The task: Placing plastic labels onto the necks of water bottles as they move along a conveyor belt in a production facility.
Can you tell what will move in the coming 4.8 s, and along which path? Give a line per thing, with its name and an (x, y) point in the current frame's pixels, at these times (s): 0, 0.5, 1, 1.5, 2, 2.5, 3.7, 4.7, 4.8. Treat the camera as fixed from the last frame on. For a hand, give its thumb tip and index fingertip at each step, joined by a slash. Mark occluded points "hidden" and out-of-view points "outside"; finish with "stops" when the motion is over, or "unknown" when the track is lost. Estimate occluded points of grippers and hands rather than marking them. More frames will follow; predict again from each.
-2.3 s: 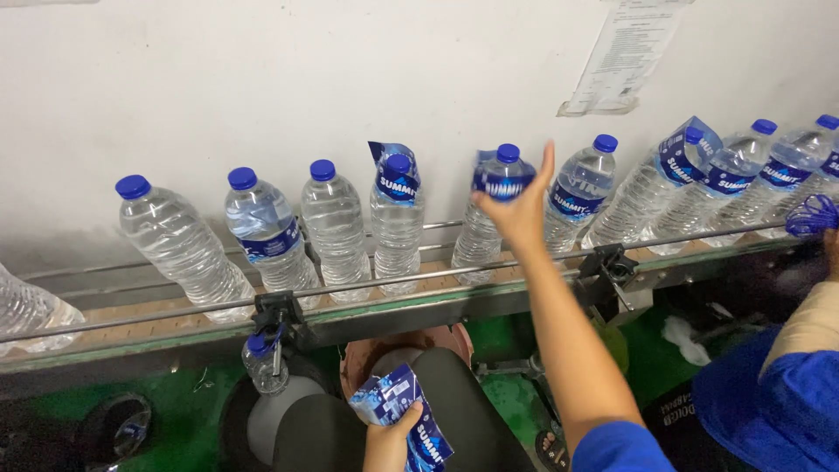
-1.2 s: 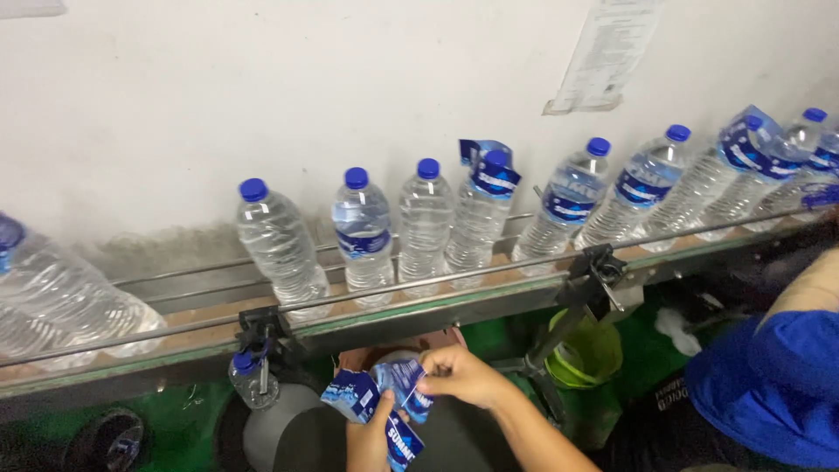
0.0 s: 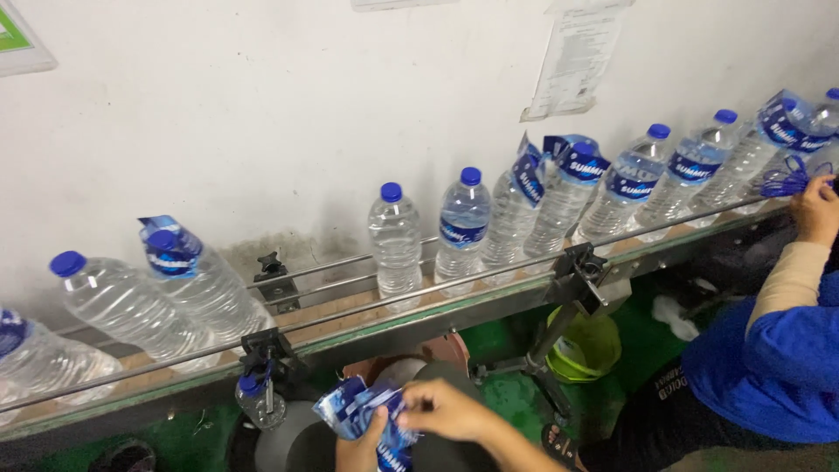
stack of blue plastic labels: (367, 420) (392, 432) (388, 431) (389, 434) (361, 431) (379, 436) (352, 431) (375, 433) (379, 432)
blue Summit sleeve label: (389, 404) (448, 181) (487, 189) (515, 219) (668, 179) stops
blue Summit sleeve label: hidden hidden hidden hidden (401, 418) (383, 193) (491, 220) stops
blue Summit sleeve label: hidden hidden hidden hidden hidden hidden (370, 423) (348, 223) (356, 223)
left hand: (384, 404)/(378, 399) (403, 423)/(410, 416) (398, 416)/(389, 424) (406, 424)/(390, 433) (372, 408)/(369, 412) (394, 420)/(395, 418) (372, 412)/(357, 418) (384, 416)/(369, 423) (391, 418)/(382, 425)
right hand: (397, 422)/(405, 423) (442, 193)/(450, 192) (483, 184)/(550, 157) (496, 221)/(569, 184) (394, 406)/(401, 407) (373, 208)/(377, 195) (373, 428)/(387, 424) (384, 225)/(425, 158) (386, 226)/(431, 162)

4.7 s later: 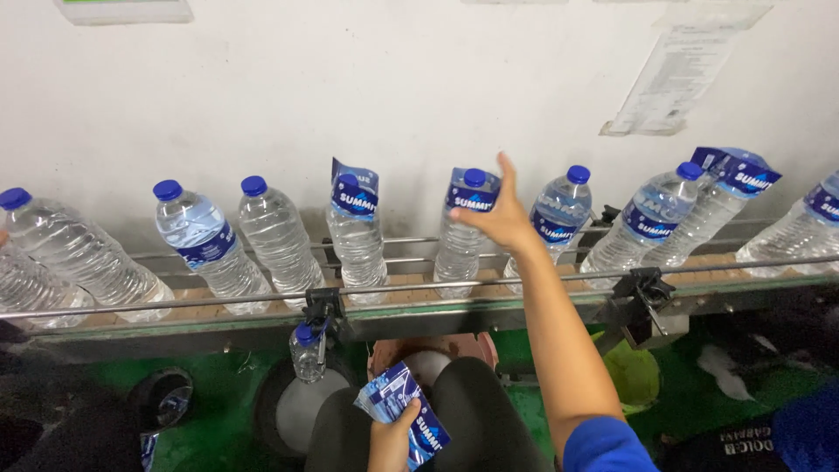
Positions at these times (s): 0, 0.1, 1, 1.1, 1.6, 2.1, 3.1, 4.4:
stack of blue plastic labels: (402, 410) (407, 410) (384, 409) (386, 410) (391, 411) (398, 410) (387, 409) (392, 416)
blue Summit sleeve label: (472, 194) (478, 195) (590, 231) stops
blue Summit sleeve label: hidden hidden (429, 409) (431, 399) (430, 185) (483, 195) (724, 209) (724, 209)
blue Summit sleeve label: hidden hidden hidden hidden hidden hidden (413, 359) (506, 233)
left hand: (415, 396)/(397, 400) (421, 400)/(410, 404) (410, 397)/(401, 389) (400, 394)/(393, 387) (406, 403)/(411, 403) (411, 399)/(400, 413) (394, 385)/(403, 392) (410, 400)/(386, 398)
right hand: (453, 213)/(502, 154) (454, 214)/(508, 159) (416, 415)/(409, 408) (423, 393)/(431, 400) (417, 187)/(423, 172) (458, 207)/(518, 155) (413, 374)/(415, 373) (477, 245)/(550, 207)

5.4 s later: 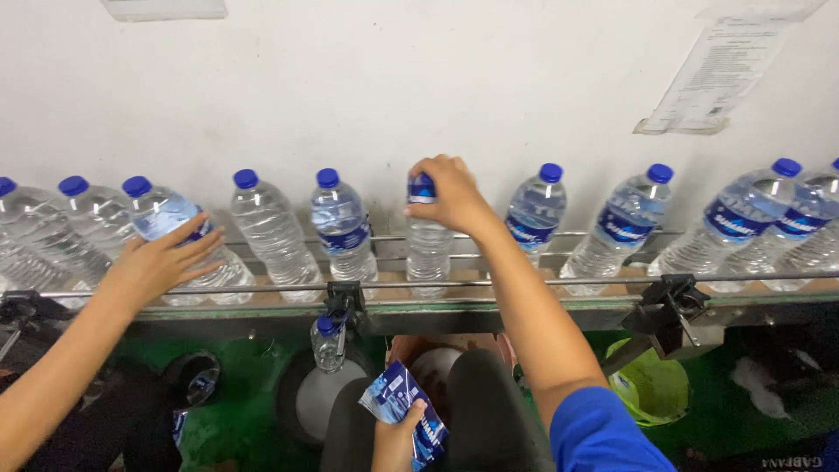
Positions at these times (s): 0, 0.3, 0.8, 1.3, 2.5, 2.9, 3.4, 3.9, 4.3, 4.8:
stack of blue plastic labels: (404, 410) (406, 412) (412, 418) (429, 419) (431, 391) (431, 395) (415, 388) (429, 397) stops
blue Summit sleeve label: (422, 190) (473, 191) (509, 216) (562, 226) (832, 218) stops
blue Summit sleeve label: hidden hidden hidden hidden (590, 150) (562, 193) (699, 187) stops
blue Summit sleeve label: hidden hidden hidden hidden hidden hidden hidden (545, 140) (536, 183) (578, 231)
left hand: (419, 397)/(405, 401) (420, 396)/(407, 401) (429, 405)/(415, 402) (449, 413)/(438, 401) (442, 382)/(448, 377) (449, 381)/(428, 376) (433, 373)/(413, 364) (435, 382)/(441, 377) (435, 381)/(419, 390) (445, 387)/(430, 391)
right hand: (406, 214)/(411, 180) (453, 203)/(508, 157) (482, 220)/(573, 169) (532, 236)/(606, 174) (551, 178)/(557, 175) (535, 201)/(544, 167) (445, 360)/(449, 313) (515, 173)/(522, 167) (519, 186)/(562, 134) (549, 231)/(635, 199)

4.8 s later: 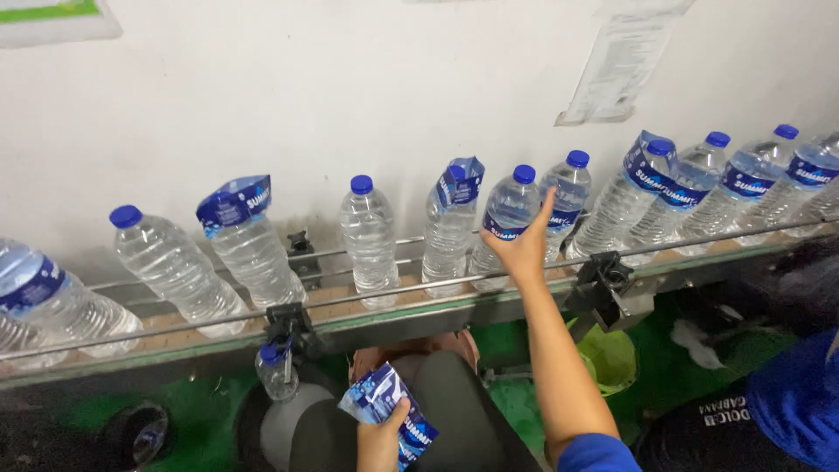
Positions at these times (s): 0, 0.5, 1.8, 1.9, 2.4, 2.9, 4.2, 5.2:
blue Summit sleeve label: (509, 223) (664, 197) (664, 197) (664, 197) (664, 197) (664, 197) hidden hidden
blue Summit sleeve label: hidden (404, 382) (542, 210) stops
blue Summit sleeve label: hidden hidden hidden hidden (433, 148) (459, 185) (670, 197) (670, 197)
blue Summit sleeve label: hidden hidden hidden hidden hidden hidden (401, 166) (480, 227)
left hand: (404, 395)/(391, 401) (391, 386)/(381, 380) (393, 391)/(377, 395) (388, 392)/(372, 387) (384, 400)/(388, 390) (390, 396)/(395, 393) (401, 408)/(410, 398) (415, 402)/(405, 398)
right hand: (483, 226)/(556, 187) (429, 404)/(417, 401) (473, 263)/(534, 231) (398, 385)/(395, 345) (414, 179)/(425, 171) (446, 197)/(486, 141) (390, 185)/(397, 183) (459, 244)/(516, 188)

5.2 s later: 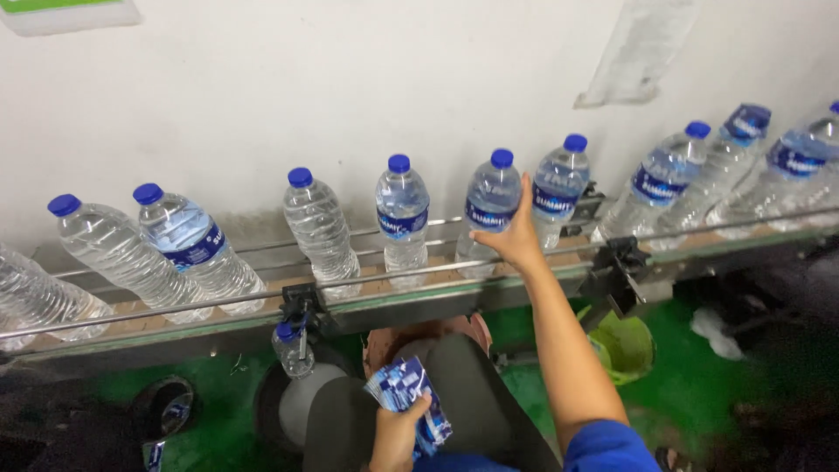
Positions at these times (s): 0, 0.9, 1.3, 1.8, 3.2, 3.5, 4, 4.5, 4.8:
stack of blue plastic labels: (408, 401) (395, 396) (403, 400) (396, 399) (407, 397) (403, 400) (397, 393) (374, 399) (388, 399)
blue Summit sleeve label: (490, 214) (654, 179) (654, 179) (654, 179) (654, 179) (654, 179) (654, 179) hidden hidden
blue Summit sleeve label: hidden (392, 167) (443, 177) (486, 215) (680, 175) stops
blue Summit sleeve label: hidden hidden hidden hidden (405, 178) (453, 214) (517, 203) stops
blue Summit sleeve label: hidden hidden hidden hidden hidden hidden (415, 387) (414, 371) (399, 149)
left hand: (424, 387)/(415, 383) (408, 387)/(413, 384) (415, 387)/(410, 387) (411, 384)/(396, 385) (420, 385)/(412, 392) (419, 386)/(409, 389) (417, 386)/(415, 382) (388, 381)/(397, 391) (398, 388)/(405, 381)
right hand: (471, 231)/(529, 174) (394, 178)/(394, 159) (430, 197)/(467, 135) (462, 237)/(535, 186) (420, 198)/(484, 144) (443, 227)/(506, 182) (420, 378)/(426, 345) (418, 383)/(410, 382) (389, 179)/(395, 170)

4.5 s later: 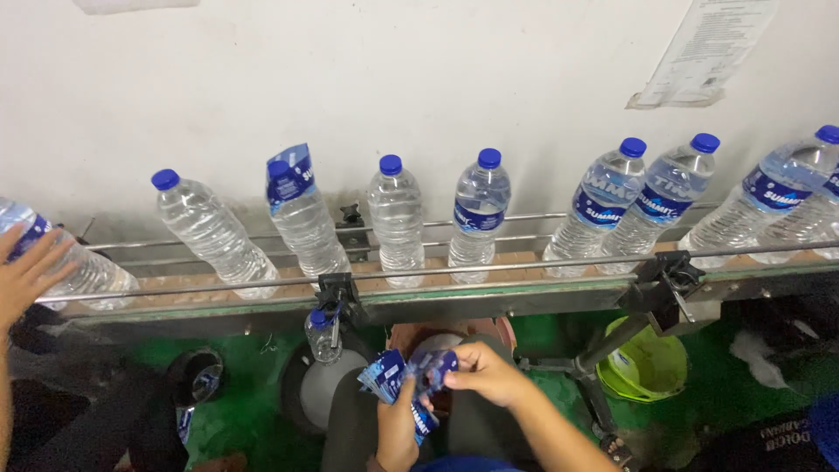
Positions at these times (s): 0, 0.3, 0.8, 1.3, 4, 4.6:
stack of blue plastic labels: (396, 391) (409, 392) (417, 394) (415, 395) (402, 394) (405, 395)
blue Summit sleeve label: (437, 367) (438, 148) (467, 180) (526, 213) (779, 190) (779, 190)
blue Summit sleeve label: hidden hidden hidden hidden (424, 396) (426, 237)
left hand: (410, 374)/(418, 386) (420, 382)/(427, 377) (428, 379)/(417, 381) (433, 381)/(413, 380) (426, 386)/(417, 411) (419, 388)/(427, 397)
right hand: (443, 381)/(434, 379) (428, 175)/(435, 165) (450, 201)/(491, 131) (495, 236)/(561, 190) (425, 390)/(420, 382) (424, 268)/(421, 275)

